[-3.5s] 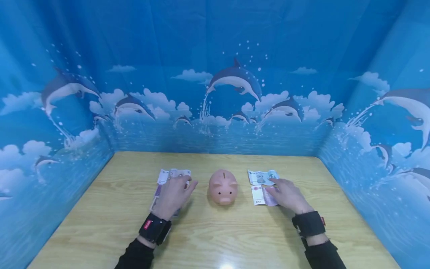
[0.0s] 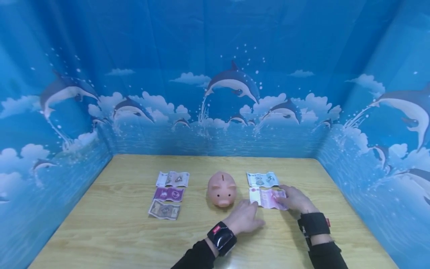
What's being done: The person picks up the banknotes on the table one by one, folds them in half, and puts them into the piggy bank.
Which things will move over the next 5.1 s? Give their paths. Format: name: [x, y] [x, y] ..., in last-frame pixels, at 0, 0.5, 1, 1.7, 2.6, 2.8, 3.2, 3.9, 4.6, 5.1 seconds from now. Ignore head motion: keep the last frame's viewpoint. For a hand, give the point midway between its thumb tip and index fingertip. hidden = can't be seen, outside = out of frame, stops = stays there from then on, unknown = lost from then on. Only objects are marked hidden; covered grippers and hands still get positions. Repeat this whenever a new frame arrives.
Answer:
pink banknote: [268, 198] [267, 198] [268, 196] [268, 193] [267, 191] [266, 191] [266, 189] [265, 189] stops
left hand: [260, 214] [263, 209] [261, 201] [253, 186] [257, 191] [258, 191] [257, 191] [259, 183] [259, 183] [264, 184]
right hand: [277, 193] [277, 194] [279, 191] [275, 191] [273, 190] [273, 189] [271, 186] [267, 185] [262, 184] [262, 184]

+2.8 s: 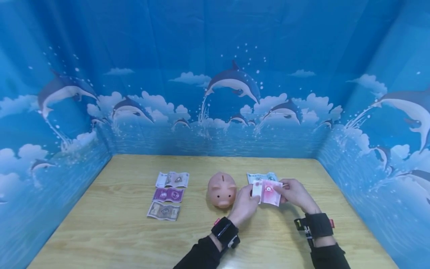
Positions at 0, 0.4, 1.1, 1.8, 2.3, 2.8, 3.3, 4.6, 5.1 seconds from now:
left hand: [258, 192] [258, 192] [259, 183] [260, 183] [264, 184] [268, 191] [268, 192] [256, 188] [259, 187]
right hand: [273, 190] [272, 186] [267, 186] [262, 185] stops

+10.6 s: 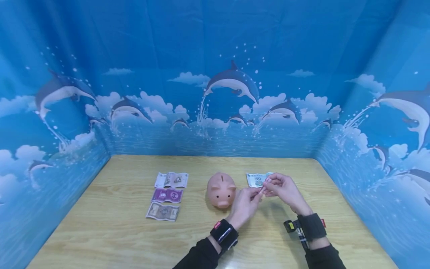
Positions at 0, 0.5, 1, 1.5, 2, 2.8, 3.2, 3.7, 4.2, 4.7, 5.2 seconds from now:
left hand: [263, 192] [263, 191] [265, 192] [266, 194] [264, 191] [263, 187] [262, 187] [264, 186] [260, 187] [250, 190] [237, 188]

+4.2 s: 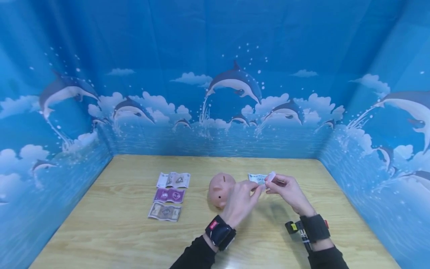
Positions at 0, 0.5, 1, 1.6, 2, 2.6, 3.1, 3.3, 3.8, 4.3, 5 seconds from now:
pink banknote: [268, 182] [266, 183] [267, 183] [264, 182] [260, 183] [250, 179] [244, 175] [240, 175] [234, 172] stops
left hand: [262, 187] [252, 191] [239, 189] [229, 183] [221, 185] stops
right hand: [264, 181] [263, 184] [263, 184] [261, 184] [256, 185] [246, 179] [240, 176] [237, 175] [230, 172] [228, 172] [226, 172]

